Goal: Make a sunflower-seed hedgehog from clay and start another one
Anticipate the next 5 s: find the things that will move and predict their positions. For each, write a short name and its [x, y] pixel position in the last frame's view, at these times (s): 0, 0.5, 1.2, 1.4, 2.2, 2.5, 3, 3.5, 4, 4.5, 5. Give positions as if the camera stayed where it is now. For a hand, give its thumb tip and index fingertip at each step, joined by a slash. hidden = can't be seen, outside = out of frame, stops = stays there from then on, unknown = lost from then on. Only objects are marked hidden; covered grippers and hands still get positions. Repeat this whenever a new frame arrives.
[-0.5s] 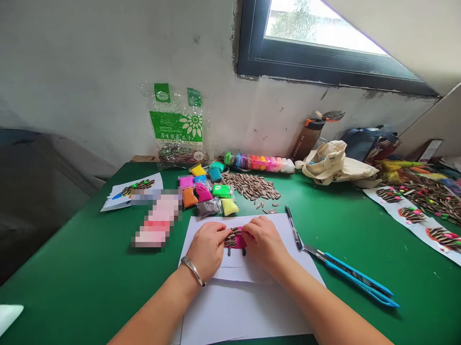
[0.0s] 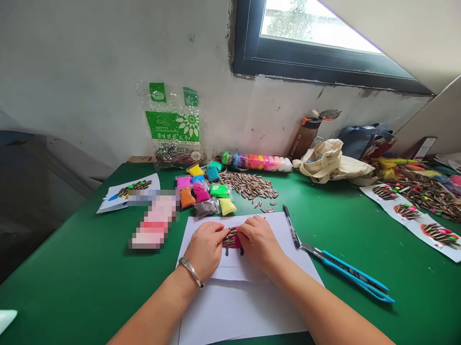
striped sunflower seed: hidden [262, 211] [260, 207] [260, 206] [253, 212] [237, 225] [226, 232] [225, 233] [224, 234] [224, 235] [227, 232]
left hand: [221, 235]/[233, 232] [219, 236]/[232, 232] [214, 237]/[229, 232] [214, 238]/[228, 233] [209, 238]/[219, 239] [211, 240]/[219, 245] [214, 243]/[221, 248] [213, 240]/[221, 242] [213, 241]/[221, 241] [214, 244]/[224, 243] [211, 252]/[223, 242]
right hand: [241, 231]/[243, 240] [269, 211]/[264, 214] [268, 215]/[263, 216] [269, 214]/[264, 215] [259, 218]/[251, 215] [247, 231]/[237, 231] [232, 231]/[233, 239] [230, 229]/[230, 238] [232, 236]/[232, 245] [231, 241]/[231, 245] [236, 234]/[232, 238]

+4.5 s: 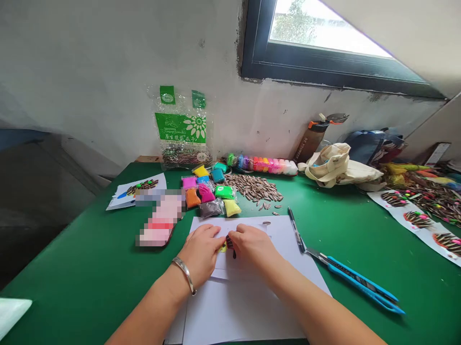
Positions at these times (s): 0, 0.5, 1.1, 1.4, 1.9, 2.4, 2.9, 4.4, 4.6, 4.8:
striped sunflower seed: [228, 236] [232, 233] [257, 227] [250, 232] [244, 233] stops
left hand: [219, 244]/[228, 243] [216, 252]/[228, 243] [220, 242]/[229, 241] [231, 241]/[236, 232] [234, 246]/[241, 236] stops
right hand: [236, 241]/[236, 246] [241, 235]/[237, 239] [261, 228]/[253, 223] [256, 234]/[250, 239] [252, 235]/[247, 242] [252, 235]/[250, 242] [253, 235]/[248, 241] [250, 238]/[247, 246] stops

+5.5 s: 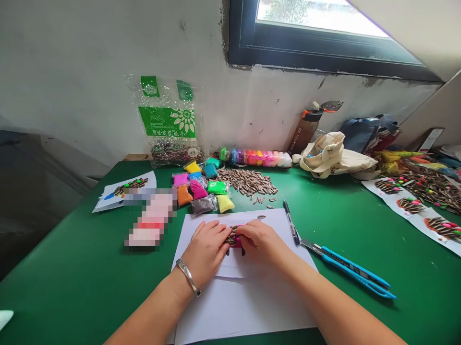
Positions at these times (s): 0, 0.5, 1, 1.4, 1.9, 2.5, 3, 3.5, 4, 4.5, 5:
striped sunflower seed: [261, 218] [261, 218] [261, 218] [261, 218] [261, 218] [259, 216] [263, 210] [243, 233] [237, 232] stops
right hand: [243, 236]/[240, 244] [240, 235]/[238, 241] [239, 233]/[238, 241] [245, 232]/[244, 239] [243, 233]/[244, 243] [266, 218]/[261, 224] [268, 213]/[264, 217] [250, 235]/[244, 241] [244, 238]/[237, 242] [239, 237]/[240, 245] [248, 234]/[247, 242]

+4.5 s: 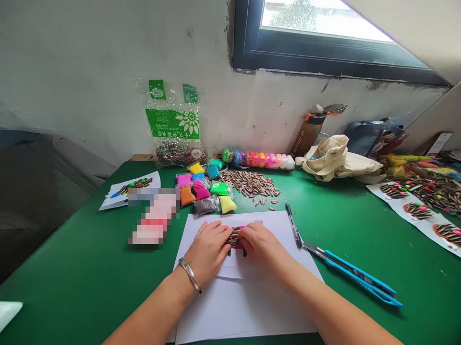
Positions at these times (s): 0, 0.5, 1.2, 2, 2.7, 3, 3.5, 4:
striped sunflower seed: [272, 209] [272, 209] [272, 209] [272, 204] [242, 231] [239, 236] stops
right hand: [241, 237]/[242, 245] [250, 235]/[249, 243] [249, 234]/[249, 242] [278, 209]/[272, 208] [248, 232]/[244, 237] [247, 235]/[243, 245] [243, 236]/[240, 242] [243, 237]/[241, 245]

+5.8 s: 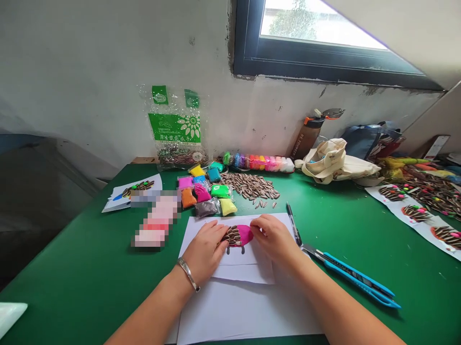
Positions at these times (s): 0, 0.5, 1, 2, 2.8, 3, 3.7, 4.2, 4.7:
striped sunflower seed: [257, 206] [257, 206] [253, 205] [240, 224] stops
left hand: [225, 240]/[232, 230] [221, 236]/[227, 228] [216, 236]/[226, 231] [234, 242]/[235, 227] [238, 243]/[238, 227] stops
right hand: [256, 228]/[251, 233] [258, 225]/[254, 231] [260, 206]/[257, 212] [248, 224]/[240, 225] [246, 225]/[243, 232] [244, 225]/[241, 232] [249, 224]/[247, 233] [268, 205]/[258, 201] [265, 205]/[261, 208]

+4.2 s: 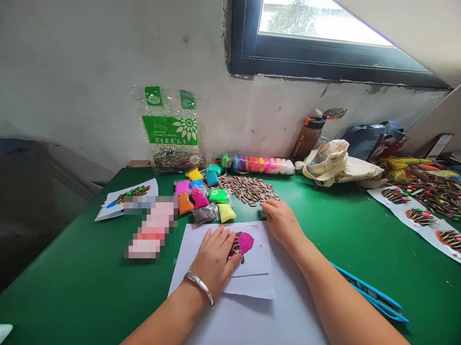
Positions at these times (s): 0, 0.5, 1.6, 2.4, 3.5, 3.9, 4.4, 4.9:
striped sunflower seed: [263, 208] [263, 207] [240, 235] stops
right hand: [269, 211]/[258, 206] [265, 211]/[261, 213] [246, 235]/[242, 237] [246, 237]/[244, 245] [252, 232]/[248, 239] [270, 216]/[266, 221] [274, 216]/[270, 217] [262, 215]/[258, 217]

